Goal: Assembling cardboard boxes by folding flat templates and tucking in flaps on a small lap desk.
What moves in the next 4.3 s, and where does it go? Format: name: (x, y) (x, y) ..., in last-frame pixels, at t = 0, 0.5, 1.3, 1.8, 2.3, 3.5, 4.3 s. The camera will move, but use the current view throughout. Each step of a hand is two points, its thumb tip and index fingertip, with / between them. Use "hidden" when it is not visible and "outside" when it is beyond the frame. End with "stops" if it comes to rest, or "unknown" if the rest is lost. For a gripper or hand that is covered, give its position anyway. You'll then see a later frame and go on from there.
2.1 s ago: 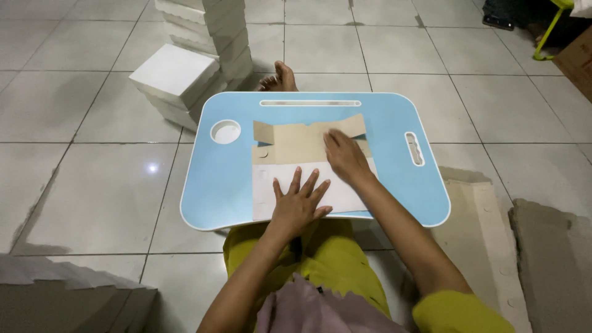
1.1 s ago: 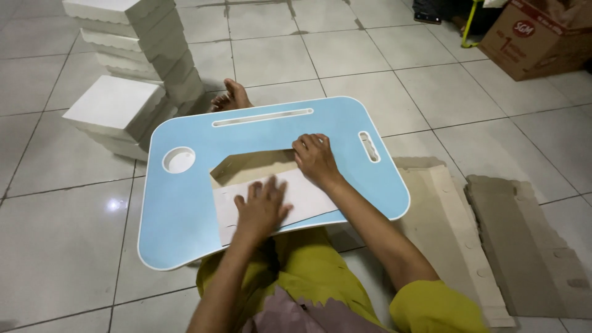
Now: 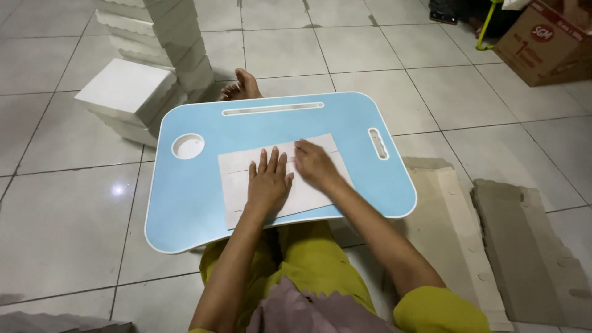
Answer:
left hand: (291, 173)/(284, 156) (263, 172)/(253, 153) (250, 172)/(242, 155) (285, 174)/(275, 155) (247, 178)/(236, 160) stops
right hand: (293, 158)/(294, 151) (297, 155)/(309, 139) (306, 152)/(311, 138) (315, 148)/(324, 134) (255, 183)/(253, 164) (275, 157)/(283, 138) (302, 144)/(314, 129)

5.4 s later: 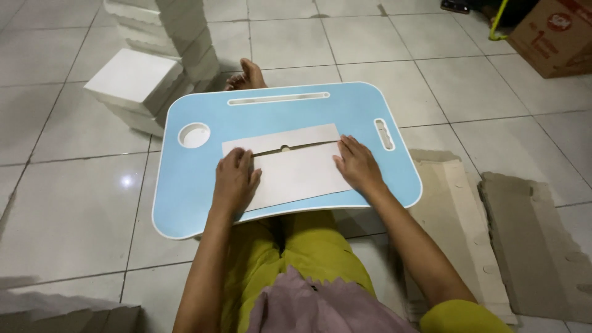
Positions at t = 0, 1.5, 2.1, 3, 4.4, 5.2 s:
white and brown cardboard box template: (288, 168) (286, 133) (281, 160) (279, 159) (283, 157) (280, 153)
left hand: (259, 168)/(250, 151) (248, 139)/(246, 134) (278, 213)/(262, 210) (244, 224)/(232, 194) (256, 225)/(267, 216) (287, 226)/(310, 200)
right hand: (335, 156)/(339, 142) (335, 129)/(337, 123) (314, 215)/(319, 201) (334, 198)/(337, 170) (339, 216)/(341, 195) (360, 184)/(355, 167)

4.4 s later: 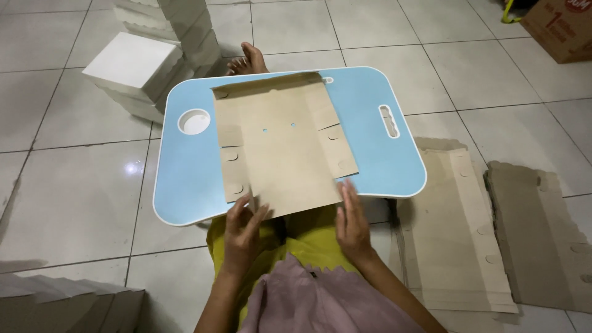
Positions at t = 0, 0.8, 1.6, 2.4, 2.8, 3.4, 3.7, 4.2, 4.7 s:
left hand: (256, 215)/(267, 206) (288, 215)/(310, 190) (300, 217)/(303, 187) (276, 177)/(273, 152) (309, 182)/(301, 160) (304, 181)/(298, 161) (225, 146)/(210, 140) (279, 144)/(263, 130) (286, 160)/(268, 141)
right hand: (341, 206)/(342, 184) (362, 173)/(357, 156) (303, 166)/(303, 150) (304, 167)/(303, 151) (338, 144)/(332, 131) (292, 139)/(295, 125) (294, 139)/(296, 125) (295, 140)/(296, 126) (337, 109)/(336, 101)

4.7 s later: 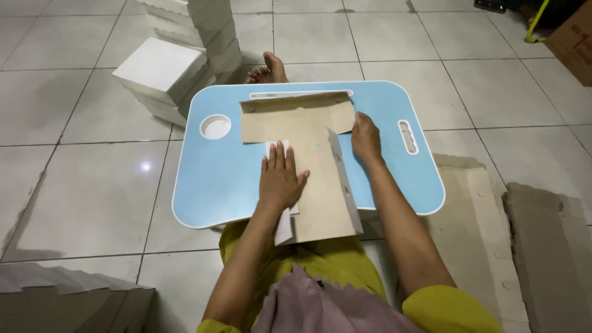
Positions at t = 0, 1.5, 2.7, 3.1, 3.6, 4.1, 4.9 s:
white and brown cardboard box template: (305, 165) (307, 164) (306, 161) (305, 146) (303, 154) (310, 148) (304, 155)
left hand: (306, 170)/(289, 151) (274, 125)/(275, 122) (277, 106)/(264, 93) (256, 156)/(246, 135) (318, 203)/(298, 174) (284, 222)/(274, 202) (278, 210)/(276, 206)
right hand: (358, 123)/(357, 114) (338, 110)/(345, 93) (306, 104)/(315, 88) (362, 149)/(359, 125) (318, 201)/(330, 174) (357, 219)/(368, 191) (348, 213)/(348, 211)

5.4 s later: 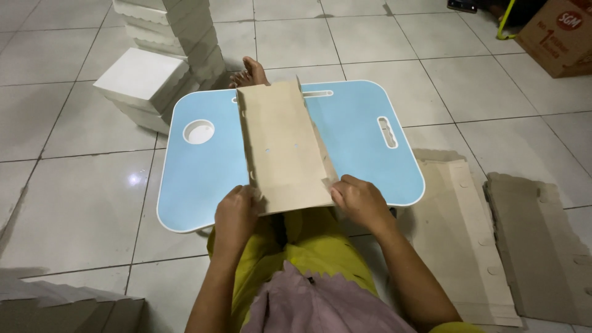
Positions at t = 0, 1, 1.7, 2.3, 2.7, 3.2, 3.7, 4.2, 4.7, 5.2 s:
white and brown cardboard box template: (285, 150) (275, 151) (268, 149) (269, 148) (270, 148) (270, 147) (270, 145) (282, 144) (292, 141) (292, 141)
left hand: (249, 201)/(251, 196) (321, 211)/(314, 197) (300, 205)/(299, 191) (304, 203)/(305, 193) (305, 204)/(306, 195) (307, 203)/(307, 195) (308, 206)/(309, 193) (252, 185)/(254, 169) (275, 193)/(265, 182) (283, 196)/(272, 180)
right hand: (332, 187)/(342, 199) (319, 187)/(318, 180) (312, 191)/(316, 176) (311, 192)/(323, 173) (309, 195)/(322, 173) (311, 193)/(322, 173) (311, 191)/(310, 187) (340, 180)/(337, 174) (279, 212)/(285, 195) (307, 200)/(305, 188)

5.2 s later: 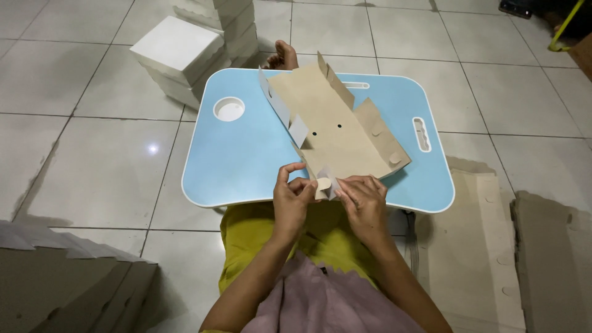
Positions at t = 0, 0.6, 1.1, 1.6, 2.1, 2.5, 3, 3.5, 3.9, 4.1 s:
white and brown cardboard box template: (328, 130) (328, 131) (329, 131) (329, 128) (323, 131) (321, 135) (321, 134) (315, 132) stops
left hand: (313, 184)/(303, 167) (324, 188)/(303, 166) (319, 186)/(304, 168) (319, 191)/(303, 172) (315, 185)/(309, 181) (291, 179)/(286, 175) (361, 114)/(355, 109) (346, 111)/(346, 110) (352, 122)/(350, 120) (339, 118)/(344, 116)
right hand: (335, 192)/(335, 180) (328, 194)/(328, 182) (330, 193)/(329, 182) (327, 193)/(326, 182) (320, 198)/(317, 185) (318, 202)/(312, 194) (367, 139)/(367, 140) (362, 146)/(363, 137) (358, 149)/(358, 138) (362, 146)/(363, 136)

